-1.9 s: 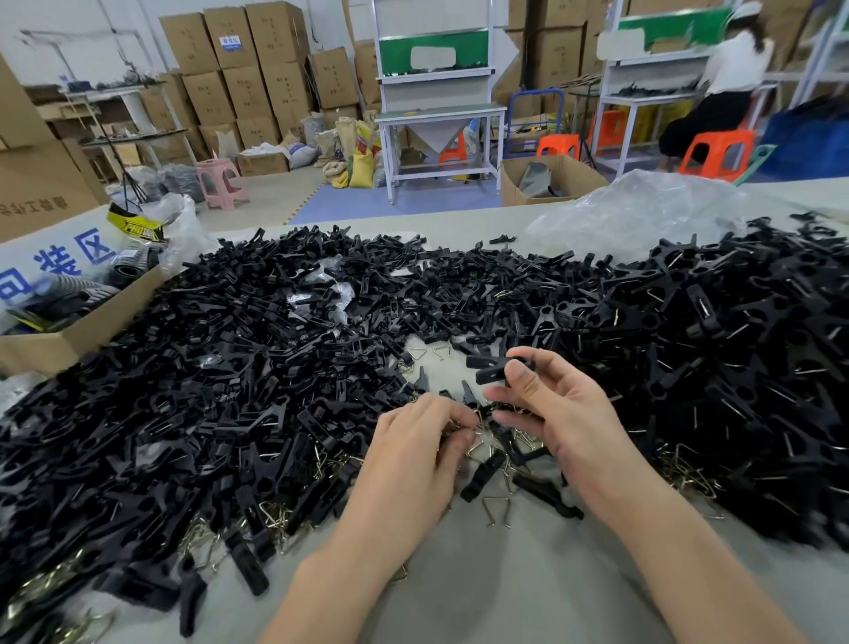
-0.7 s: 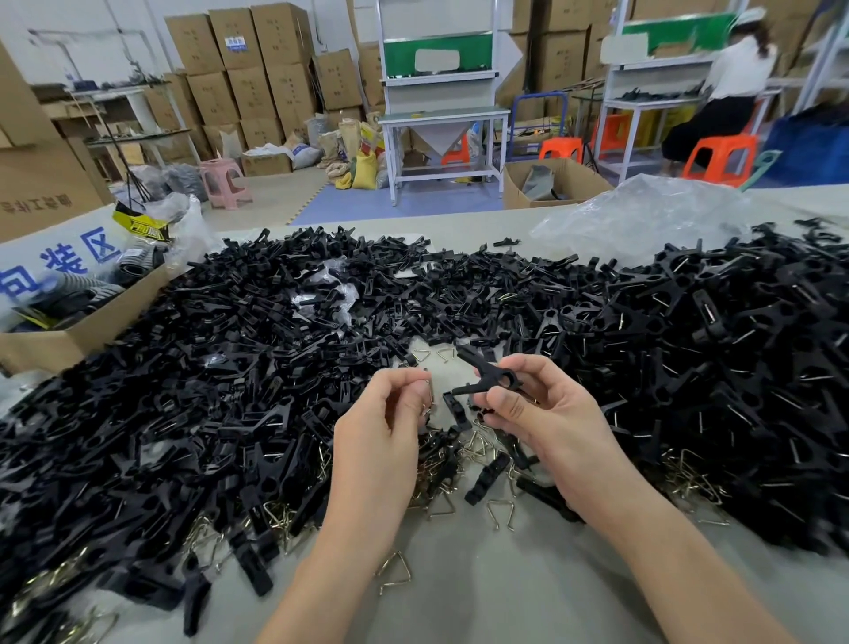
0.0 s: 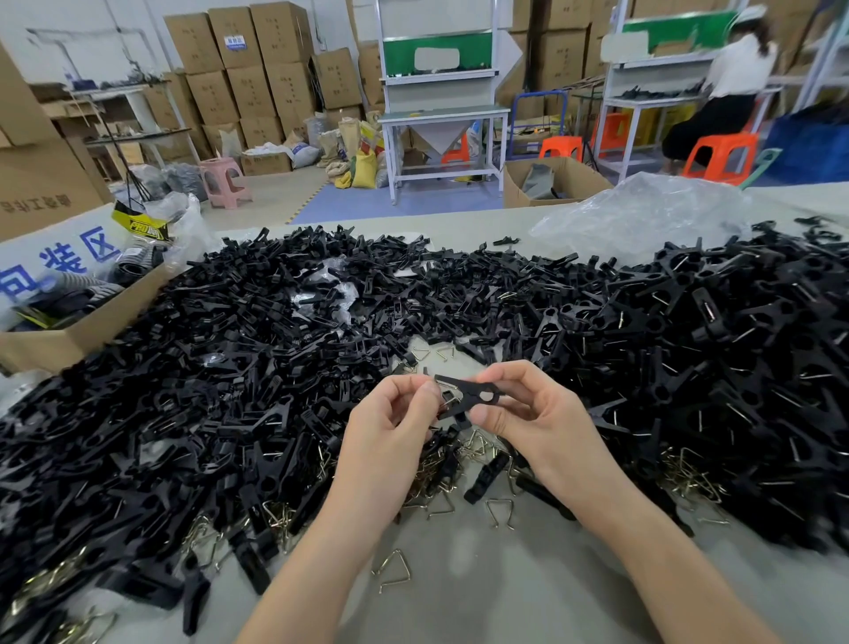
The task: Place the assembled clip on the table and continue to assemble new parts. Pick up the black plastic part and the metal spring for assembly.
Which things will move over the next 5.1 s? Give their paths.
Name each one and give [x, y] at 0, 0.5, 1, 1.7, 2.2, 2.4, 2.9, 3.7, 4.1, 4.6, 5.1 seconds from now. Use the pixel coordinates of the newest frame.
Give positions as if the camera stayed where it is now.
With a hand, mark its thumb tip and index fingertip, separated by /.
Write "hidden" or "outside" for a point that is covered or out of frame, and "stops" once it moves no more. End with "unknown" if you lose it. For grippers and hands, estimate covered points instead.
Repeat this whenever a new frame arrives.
black plastic clip: [471, 394] [469, 394] [471, 395] [467, 395] [460, 439] [454, 444] [454, 441] hidden hidden hidden hidden
left hand: [430, 385]/[442, 391] [430, 384]/[440, 397] [431, 386]/[443, 401] [443, 394]/[449, 407] [479, 406]/[511, 425] [472, 406]/[512, 442] [466, 394]/[496, 464] [431, 404]/[402, 363] [422, 368]/[400, 336] [379, 335]/[366, 319] [364, 321]/[358, 320]
right hand: [466, 408]/[473, 380] [468, 409]/[473, 379] [467, 409]/[473, 377] [467, 411]/[471, 381] [453, 436]/[434, 404] [460, 433]/[426, 404] [451, 435]/[421, 415] [483, 400]/[464, 382] [478, 414]/[456, 397] [480, 414]/[456, 399] [486, 408]/[458, 390]

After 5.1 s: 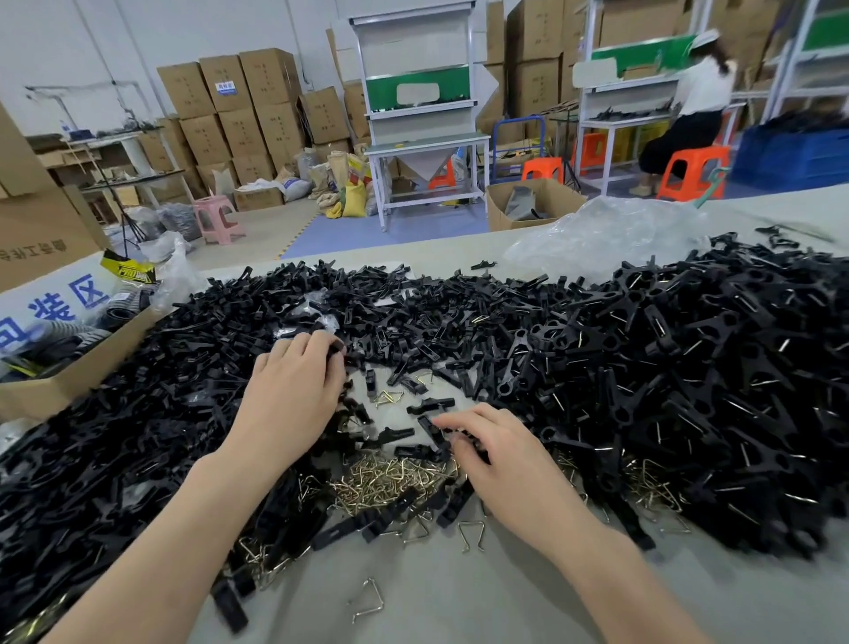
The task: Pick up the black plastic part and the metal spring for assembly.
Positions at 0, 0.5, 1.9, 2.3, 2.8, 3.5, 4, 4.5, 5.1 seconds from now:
black plastic clip half: [471, 445] hidden [445, 403] [442, 404] [443, 398] [424, 419] [435, 403] [453, 400] [452, 402]
black plastic clip half: [334, 349] [426, 402] [410, 411] [413, 407] [402, 411] [408, 420] hidden hidden hidden
left hand: [335, 355]/[330, 353] [425, 416]/[439, 397] [405, 418]/[419, 399] [406, 418]/[415, 404] [407, 416]/[411, 398] [402, 415]/[422, 397] [394, 425]/[404, 399] [435, 478]/[433, 455] [408, 434]/[420, 440]
right hand: [454, 432]/[428, 416] [426, 423]/[398, 406] [435, 417]/[426, 392] [435, 413]/[429, 388] [439, 411]/[433, 371] [421, 431]/[411, 396] [428, 432]/[420, 404] [443, 416]/[440, 391] [443, 419]/[441, 389]

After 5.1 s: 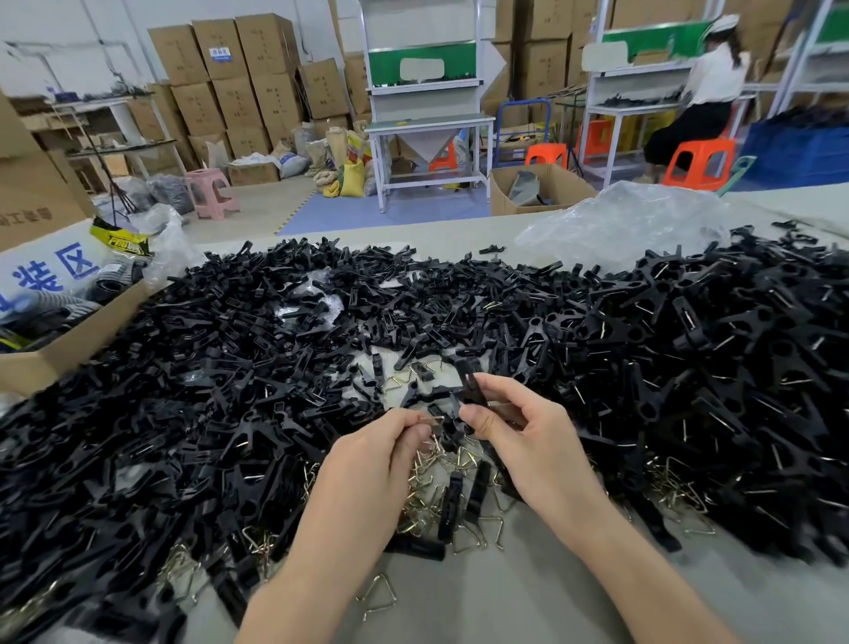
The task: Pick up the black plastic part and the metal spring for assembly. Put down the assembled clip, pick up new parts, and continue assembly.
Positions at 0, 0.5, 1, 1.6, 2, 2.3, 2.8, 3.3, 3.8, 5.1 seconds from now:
black plastic clip half: [471, 390] [456, 389] [471, 379] [466, 379] [456, 394] [449, 411] [449, 416] [443, 430] [425, 464] hidden
metal wire spring: [434, 426] [433, 413] [439, 423] [432, 416] [424, 397] [426, 398] [422, 403] hidden hidden hidden
left hand: [424, 423]/[436, 429] [419, 418]/[436, 410] [431, 420]/[440, 418] [418, 413]/[439, 392] [412, 402]/[421, 397] [415, 402]/[424, 405] [419, 410]/[426, 414] [453, 440]/[461, 436] [453, 439]/[461, 476] [366, 427]/[371, 405]
right hand: [460, 409]/[460, 376] [446, 420]/[439, 385] [464, 403]/[447, 381] [455, 401]/[442, 380] [443, 419]/[440, 380] [438, 431]/[442, 388] [441, 438]/[437, 399] [438, 452]/[419, 423] [420, 474]/[398, 424] [463, 418]/[439, 396]

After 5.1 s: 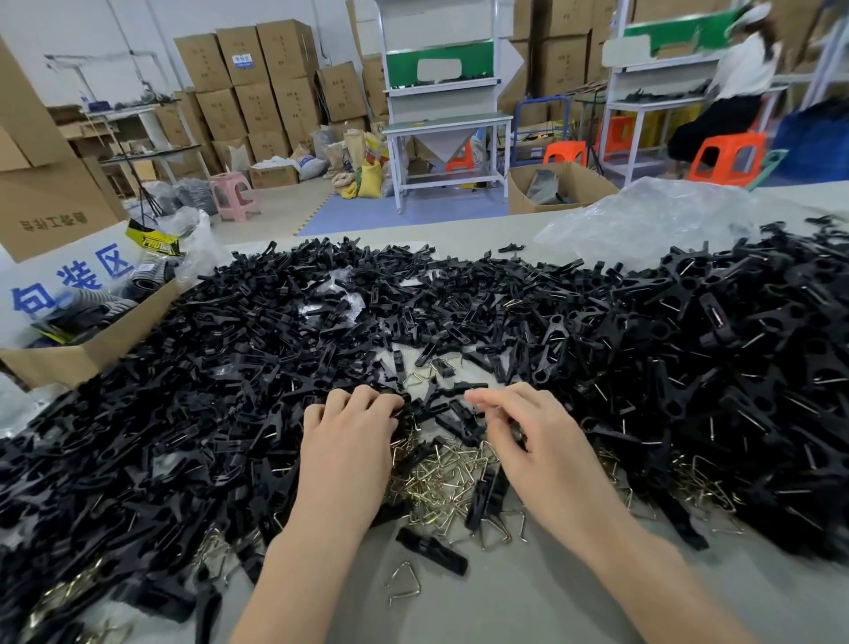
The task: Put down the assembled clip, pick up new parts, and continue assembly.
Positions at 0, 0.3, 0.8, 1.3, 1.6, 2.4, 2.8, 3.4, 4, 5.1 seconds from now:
black plastic clip: hidden hidden [451, 419] [452, 424] [458, 403] [473, 405] [476, 405] [483, 411] [498, 390] [475, 401]
metal wire spring: hidden hidden hidden hidden hidden hidden hidden hidden [465, 463] [432, 402]
left hand: [389, 421]/[394, 399] [438, 404]/[449, 386] [404, 448]/[427, 415] [458, 413]/[486, 392] [440, 399]/[464, 381] [433, 395]/[440, 374] [459, 404]/[470, 380] [459, 414]/[479, 397] [476, 460]/[468, 433] [421, 393]/[428, 391]
right hand: [486, 412]/[462, 390] [468, 410]/[462, 381] [481, 429]/[453, 395] [466, 411]/[448, 393] [470, 401]/[457, 392] [478, 411]/[469, 380] [484, 416]/[476, 373] [471, 430]/[460, 377] [506, 398]/[502, 361] [480, 421]/[481, 386]

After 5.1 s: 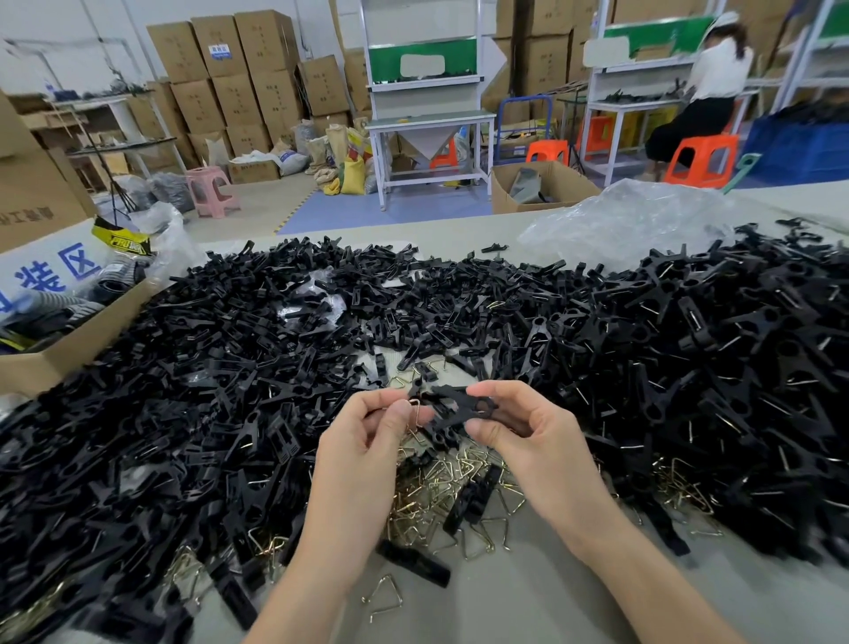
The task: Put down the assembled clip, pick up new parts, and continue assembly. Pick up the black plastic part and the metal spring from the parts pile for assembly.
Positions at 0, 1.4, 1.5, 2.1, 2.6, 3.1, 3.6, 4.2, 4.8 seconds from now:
black plastic clip: [458, 408] [434, 462] [432, 467] [444, 481] hidden hidden hidden hidden hidden
black plastic clip half: hidden hidden hidden hidden hidden hidden [402, 379] [461, 379] [497, 397]
left hand: [403, 400]/[410, 398] [459, 442]/[480, 434] [462, 441]/[495, 438] [479, 457]/[496, 482] [458, 411]/[472, 394] [484, 417]/[457, 365] [413, 385]/[402, 371] [459, 373]/[465, 391] [346, 369]/[333, 339]
right hand: [463, 428]/[464, 393] [440, 478]/[424, 435] [435, 484]/[419, 438] [428, 503]/[413, 436] [593, 343]/[539, 342] [499, 406]/[488, 370] [501, 414]/[482, 378] [460, 407]/[442, 380] [495, 399]/[481, 382]

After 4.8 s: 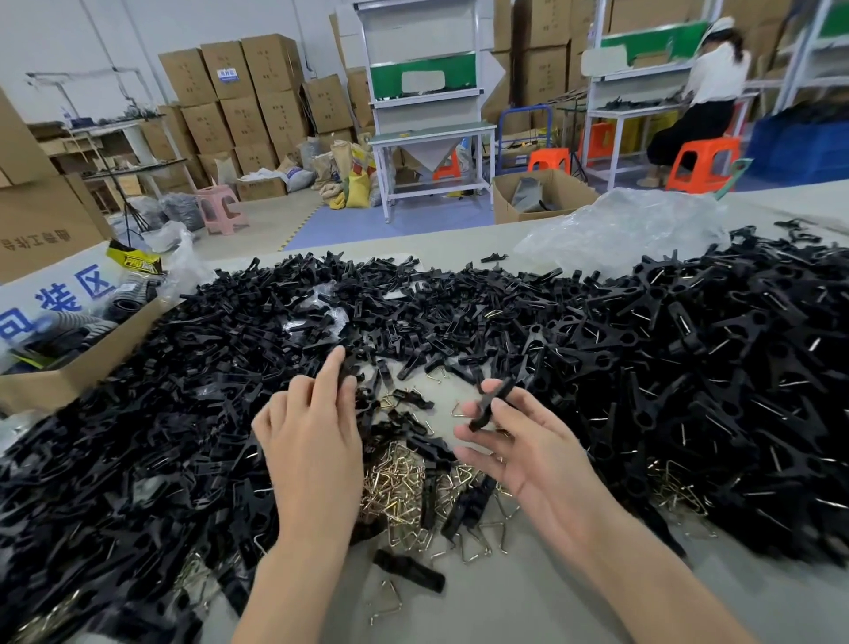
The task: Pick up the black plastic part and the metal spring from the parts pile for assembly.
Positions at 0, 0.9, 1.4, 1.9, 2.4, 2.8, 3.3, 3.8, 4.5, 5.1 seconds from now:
black plastic clip half: [491, 404] [472, 413] [473, 412] [474, 412] [508, 392] [504, 390] [474, 414] [473, 421] [459, 467] [469, 428]
black plastic clip half: [345, 372] [448, 409] [452, 411] [459, 410] hidden hidden hidden hidden hidden hidden
metal wire spring: hidden hidden hidden hidden [460, 463] [464, 448] [451, 411] [460, 426] hidden hidden
left hand: [344, 380]/[332, 351] [439, 406]/[473, 392] [440, 407]/[457, 384] [448, 407]/[464, 400] [461, 464]/[469, 438] [457, 443]/[466, 444] [444, 408]/[457, 420] [460, 419]/[469, 435] [483, 459]/[497, 469] [476, 434]/[497, 425]
right hand: [489, 406]/[474, 389] [467, 418]/[452, 391] [474, 419]/[461, 396] [472, 421]/[464, 387] [507, 395]/[487, 396] [494, 407]/[491, 372] [471, 433]/[460, 393] [480, 438]/[464, 406] [435, 482]/[412, 447] [454, 451]/[446, 406]

